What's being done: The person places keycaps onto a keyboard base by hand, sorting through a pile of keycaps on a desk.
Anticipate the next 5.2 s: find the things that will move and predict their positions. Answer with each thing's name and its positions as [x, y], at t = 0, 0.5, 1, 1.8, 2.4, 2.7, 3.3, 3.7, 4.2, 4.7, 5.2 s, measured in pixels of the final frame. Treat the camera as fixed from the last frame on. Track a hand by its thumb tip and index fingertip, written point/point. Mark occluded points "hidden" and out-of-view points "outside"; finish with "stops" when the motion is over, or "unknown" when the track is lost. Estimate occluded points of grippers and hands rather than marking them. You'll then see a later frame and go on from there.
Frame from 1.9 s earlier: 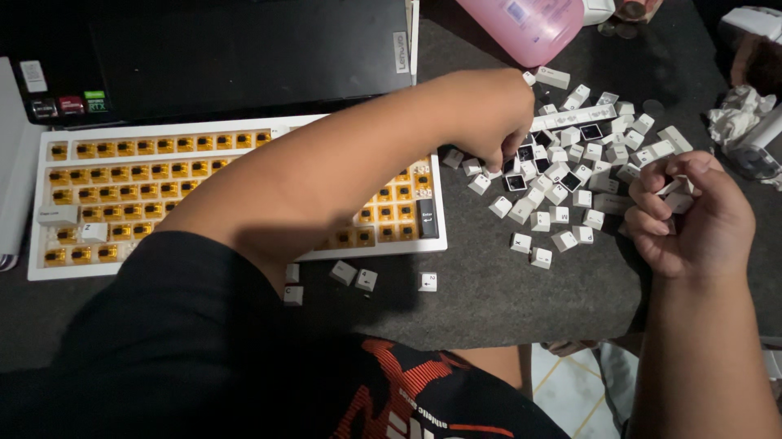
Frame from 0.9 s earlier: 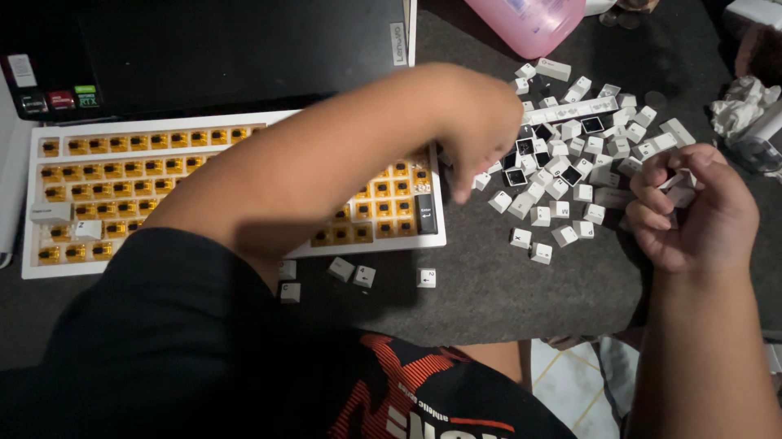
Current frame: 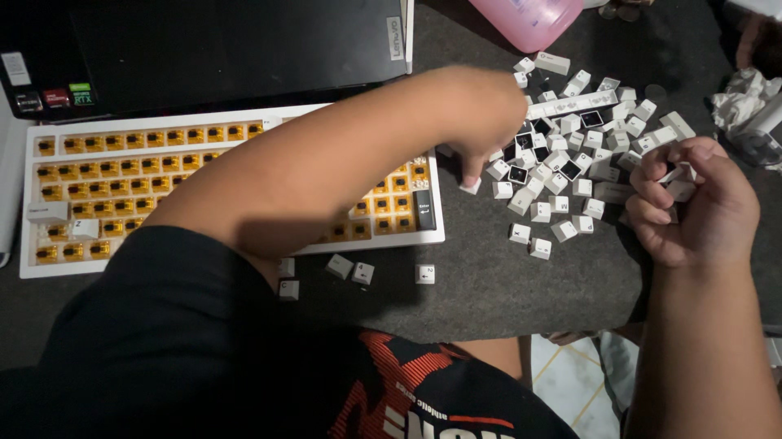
handful of white keycaps: [679, 180] [681, 178] [678, 176] [681, 178] [679, 179] [676, 179] [670, 176] [583, 195] [674, 176] [671, 185] [676, 185]
left hand: [465, 183]/[466, 166] [508, 146]/[518, 145] [473, 137]/[487, 133] [512, 172]/[522, 173] [523, 155]/[534, 159] [504, 134]/[508, 126] [488, 151]/[497, 131] [582, 162]/[596, 134] [523, 119]/[531, 115] [488, 131]/[476, 125] [499, 87]/[514, 87]
right hand: [701, 152]/[685, 166] [703, 148]/[689, 164] [703, 147]/[684, 163] [701, 148]/[687, 164] [699, 149]/[685, 166] [698, 150]/[684, 168] [692, 139]/[684, 157] [608, 158]/[572, 148] [695, 147]/[687, 163] [690, 155]/[685, 177] [693, 159]/[690, 176]

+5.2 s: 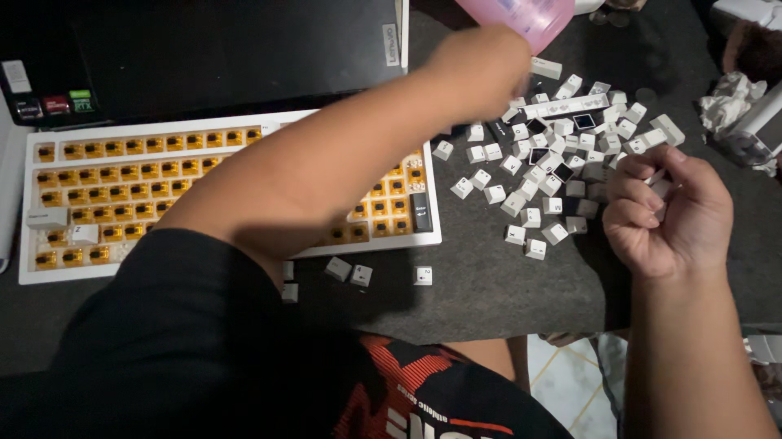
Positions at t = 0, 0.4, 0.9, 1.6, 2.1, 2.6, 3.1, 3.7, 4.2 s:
white spacebar keycap: [563, 106] [563, 106] [563, 106] [563, 106] [547, 117] [542, 118] [546, 116] [560, 88] [552, 68]
left hand: [488, 92]/[503, 91] [491, 111]/[509, 111] [475, 100]/[494, 94] [509, 104]/[529, 100] [500, 104]/[518, 104] [487, 101]/[499, 100] [488, 126]/[511, 122] [509, 86]/[520, 74] [530, 136]/[558, 128]
right hand: [675, 160]/[672, 177] [674, 159]/[668, 174] [670, 158]/[666, 176] [672, 164]/[671, 180] [666, 160]/[659, 180] [666, 160]/[659, 174] [665, 157]/[656, 172] [660, 160]/[652, 168] [670, 155]/[660, 171]

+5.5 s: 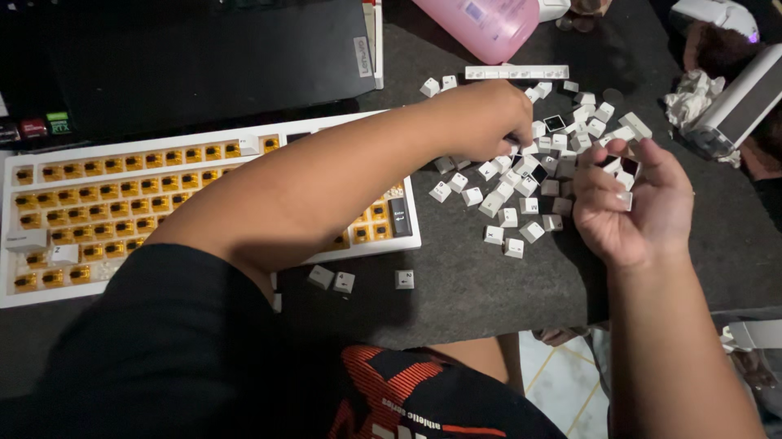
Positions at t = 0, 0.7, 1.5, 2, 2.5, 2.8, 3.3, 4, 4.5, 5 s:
handful of white keycaps: [620, 178] [575, 181] [615, 171] [619, 167] [635, 172] [637, 168] [631, 172] [578, 169] [632, 163] [636, 166]
left hand: [507, 151]/[529, 143] [558, 143]/[570, 133] [561, 127]/[565, 111] [513, 149]/[522, 134] [483, 116]/[493, 110] [526, 143]/[552, 143] [462, 116]/[476, 118] [562, 154]/[578, 139] [508, 162]/[521, 153] [505, 135]/[509, 123]
right hand: [650, 142]/[626, 152] [611, 153]/[571, 148] [657, 147]/[623, 138] [656, 143]/[631, 136] [672, 143]/[648, 140] [676, 141]/[650, 138] [666, 144]/[642, 140] [610, 140]/[581, 131] [668, 137]/[646, 136] [673, 141]/[650, 142]

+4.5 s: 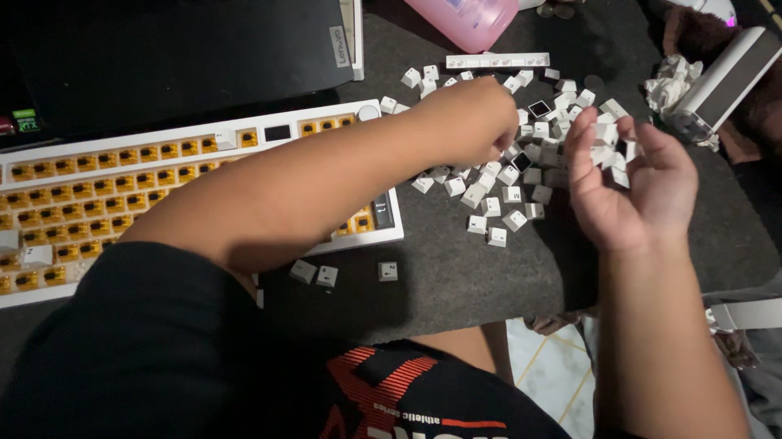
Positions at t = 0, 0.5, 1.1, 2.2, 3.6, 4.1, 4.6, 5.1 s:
handful of white keycaps: [612, 152] [617, 155] [614, 153] [648, 150] [664, 153] stops
left hand: [490, 154]/[503, 144] [487, 126]/[491, 114] [502, 140]/[513, 132] [505, 132]/[532, 128] [531, 83]/[545, 89] [541, 109]/[552, 103] [548, 105]/[561, 96] [550, 86]/[565, 82]
right hand: [647, 125]/[626, 125] [652, 129]/[630, 130] [648, 128]/[631, 131] [687, 127]/[668, 130] [704, 129]/[688, 138] stops

